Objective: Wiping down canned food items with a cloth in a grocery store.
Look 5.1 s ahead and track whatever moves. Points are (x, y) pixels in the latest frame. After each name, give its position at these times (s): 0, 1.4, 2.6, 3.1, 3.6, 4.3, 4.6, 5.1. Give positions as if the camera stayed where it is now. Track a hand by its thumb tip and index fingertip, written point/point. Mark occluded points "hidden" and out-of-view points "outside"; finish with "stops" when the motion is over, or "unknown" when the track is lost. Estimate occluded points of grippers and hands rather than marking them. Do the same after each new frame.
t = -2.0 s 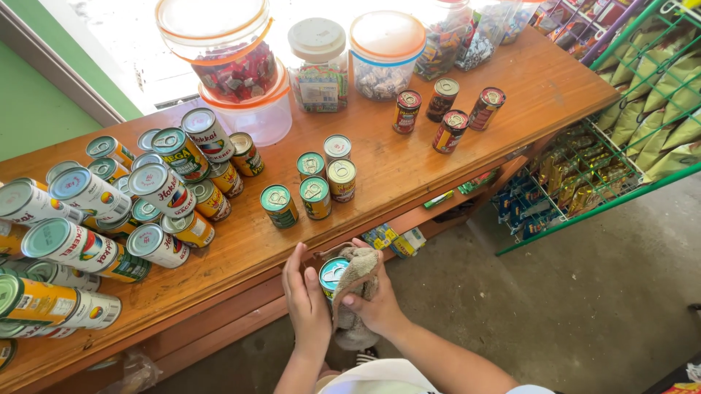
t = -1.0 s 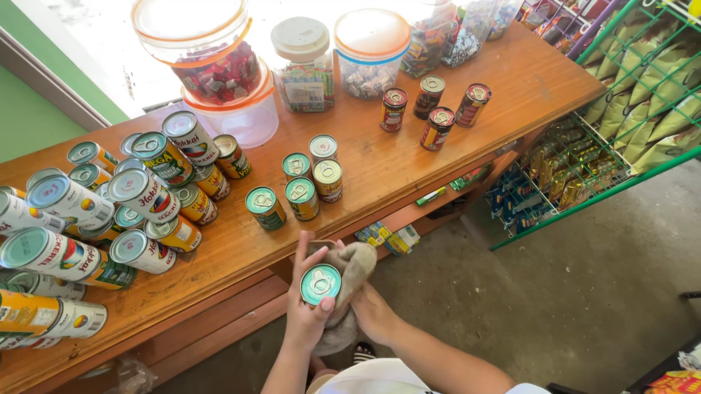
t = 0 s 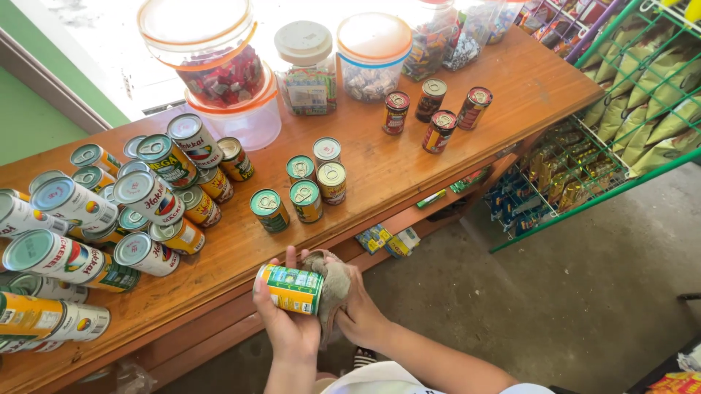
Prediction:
gray-brown cloth: (332, 287) (320, 300) (271, 263) (237, 268) (241, 272) (358, 236) (362, 229) (349, 236)
yellow-green can with teal lid: (290, 289) (280, 297) (243, 273) (221, 268) (231, 272) (246, 248) (259, 232) (271, 218)
yellow-green can with teal lid: (269, 210) (269, 210) (269, 210) (269, 210) (269, 210) (269, 210) (269, 210) (292, 198)
left hand: (260, 281)/(274, 261) (255, 287)/(278, 276) (210, 258)/(234, 248) (183, 254)/(219, 239) (199, 257)/(228, 245) (274, 242)/(234, 230) (282, 230)/(239, 224) (299, 217)/(253, 207)
right hand: (336, 306)/(328, 262) (312, 324)/(316, 275) (276, 271)/(264, 235) (227, 270)/(232, 241) (244, 246)/(233, 237) (351, 230)/(371, 202) (351, 226)/(369, 197) (337, 238)/(347, 207)

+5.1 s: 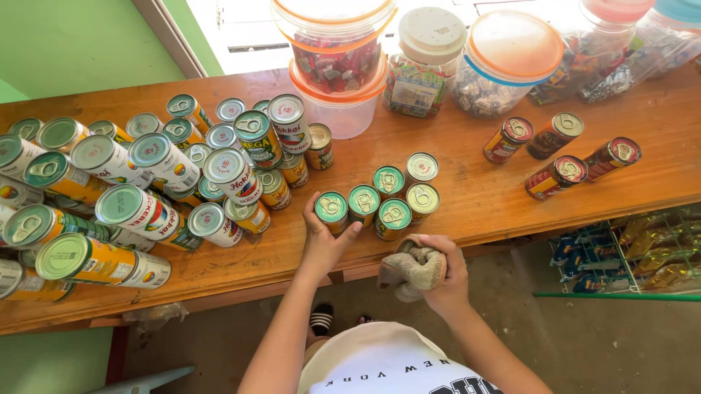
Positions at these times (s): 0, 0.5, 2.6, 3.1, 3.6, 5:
gray-brown cloth: (412, 270) (403, 247) (411, 238) (411, 242) (390, 255) (295, 276)
yellow-green can with teal lid: (331, 211) (355, 191) (372, 186) stops
yellow-green can with teal lid: (363, 205) (388, 189) (405, 173) stops
yellow-green can with teal lid: (392, 219) (397, 217) (402, 205) (403, 204) (391, 204) (391, 204)
yellow-green can with teal lid: (388, 183) (405, 165) (400, 147) stops
can with pale yellow lid: (422, 202) (424, 199) (433, 189) (435, 188) (419, 188) (419, 188)
can with whitish lid: (421, 170) (436, 164) (432, 159) stops
left hand: (362, 224)/(317, 194) (385, 209)/(343, 171) unknown
right hand: (398, 266)/(420, 239) (397, 240)/(407, 207) (405, 228)/(419, 196) (403, 226)/(420, 191) (393, 249)/(407, 206) (302, 278)/(301, 239)

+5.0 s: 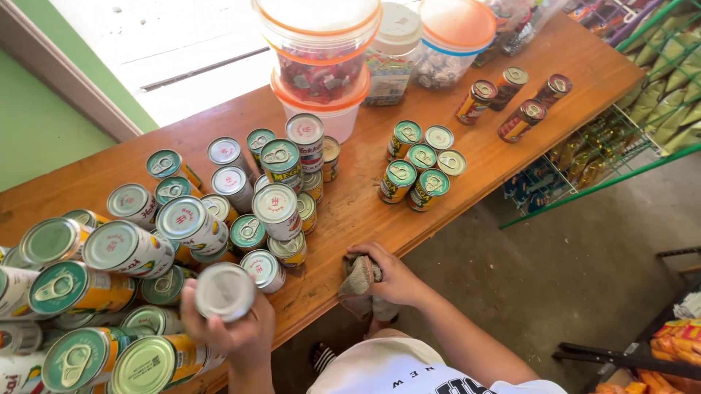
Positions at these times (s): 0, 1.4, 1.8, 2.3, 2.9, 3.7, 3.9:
gray-brown cloth: (361, 289) (375, 250) (376, 254) (380, 254) (369, 250) (378, 250) (387, 242)
white Hokkai mackerel can: (227, 295) (360, 245) (360, 250) (361, 255) (359, 240) (360, 239) (356, 230)
left hand: (244, 276)/(216, 317) (372, 267)/(370, 228) (374, 273)/(376, 235) (380, 270)/(370, 237) (374, 264)/(367, 233) (375, 252)/(366, 222) (370, 246)/(362, 209)
right hand: (367, 288)/(351, 252) (370, 261)/(376, 240) (370, 261)/(385, 245) (376, 251)/(387, 233) (370, 263)/(381, 242) (370, 234)/(380, 216) (392, 216)/(398, 204)

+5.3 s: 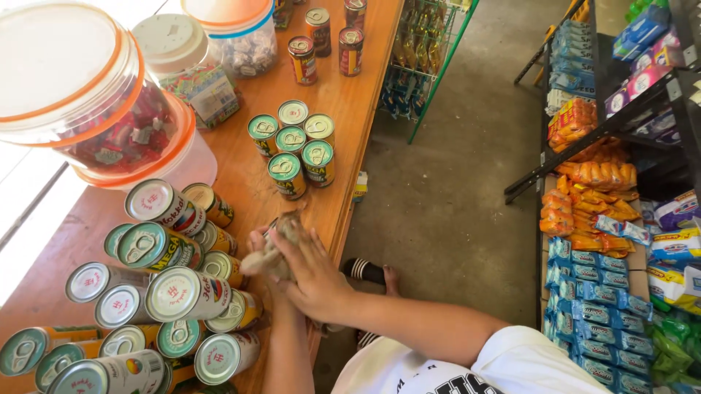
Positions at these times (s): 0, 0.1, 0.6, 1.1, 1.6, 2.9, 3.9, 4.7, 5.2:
gray-brown cloth: (274, 254) (281, 243) (319, 272) (290, 278) (280, 287) (311, 262) (315, 255) (289, 265) (286, 258)
white Hokkai mackerel can: (274, 234) (275, 235) (279, 240) (277, 239) (279, 237) hidden (264, 243) (257, 241) (271, 235)
left hand: (252, 233)/(262, 227) (252, 233)/(260, 227) (259, 235)/(268, 227) (275, 245)/(265, 237) (266, 257)/(253, 234) (264, 227)/(279, 224) (240, 237)/(255, 225) (254, 228)/(253, 227) (252, 229)/(251, 221)
right hand: (275, 268)/(273, 219) (279, 249)/(277, 208) (279, 224)/(281, 227) (289, 279)/(280, 237) (287, 300)/(267, 260) (298, 244)/(288, 229) (279, 271)/(261, 237) (283, 272)/(267, 232) (279, 266)/(265, 218)

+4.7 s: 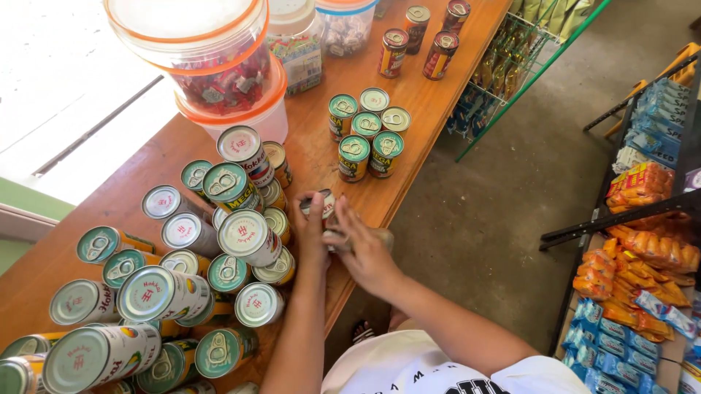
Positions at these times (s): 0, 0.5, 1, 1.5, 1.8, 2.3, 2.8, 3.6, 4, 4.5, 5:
gray-brown cloth: (348, 238) (349, 229) (339, 240) (360, 257) (357, 254) (377, 266) (350, 255) (342, 261) (341, 267) (346, 283) (354, 265)
white Hokkai mackerel can: (318, 208) (334, 206) (322, 210) (338, 209) (350, 217) (365, 202) (339, 209) (331, 214) (330, 216) (341, 217) (341, 210)
left hand: (321, 196)/(316, 195) (321, 195)/(318, 189) (323, 198)/(319, 190) (322, 204)/(333, 194) (335, 218)/(347, 194) (361, 212)/(343, 180) (329, 200)/(337, 183) (301, 209)/(329, 202) (304, 196)/(311, 194) (320, 205)/(353, 204) (314, 205)/(345, 198)
right hand: (339, 242)/(338, 200) (339, 235)/(342, 187) (335, 240)/(335, 193) (346, 224)/(348, 181) (332, 254)/(359, 191) (380, 208)/(371, 203) (344, 227)/(356, 184) (337, 240)/(343, 194) (335, 251)/(340, 205) (342, 267)/(337, 237) (344, 244)/(351, 195)

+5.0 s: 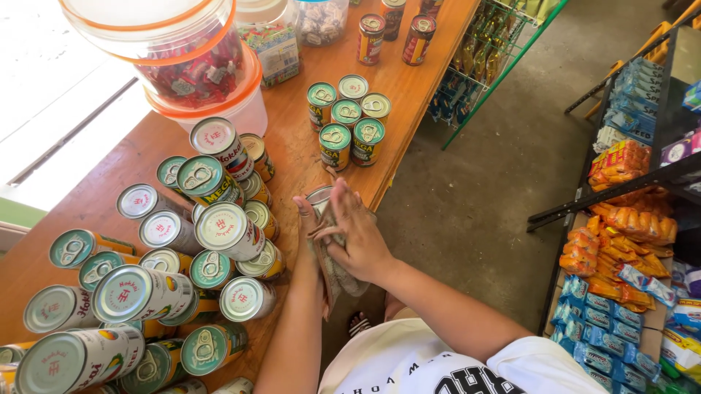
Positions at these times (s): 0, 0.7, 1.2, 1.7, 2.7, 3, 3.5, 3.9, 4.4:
gray-brown cloth: (337, 260) (340, 263) (344, 261) (342, 261) (349, 255) (335, 255) (341, 252) (348, 249) (348, 251)
left hand: (294, 202)/(327, 193) (297, 199)/(333, 195) (283, 205)/(304, 196) (302, 201)/(319, 180) (325, 208)/(324, 193) (303, 194)/(314, 181) (315, 193)/(313, 180) (323, 200)/(317, 175) (282, 192)/(310, 185)
right hand: (326, 239)/(330, 190) (327, 246)/(332, 197) (328, 251)/(328, 193) (338, 232)/(341, 191) (341, 205)/(341, 169) (319, 231)/(320, 189) (329, 241)/(336, 195) (333, 226)/(333, 179) (333, 238)/(331, 194)

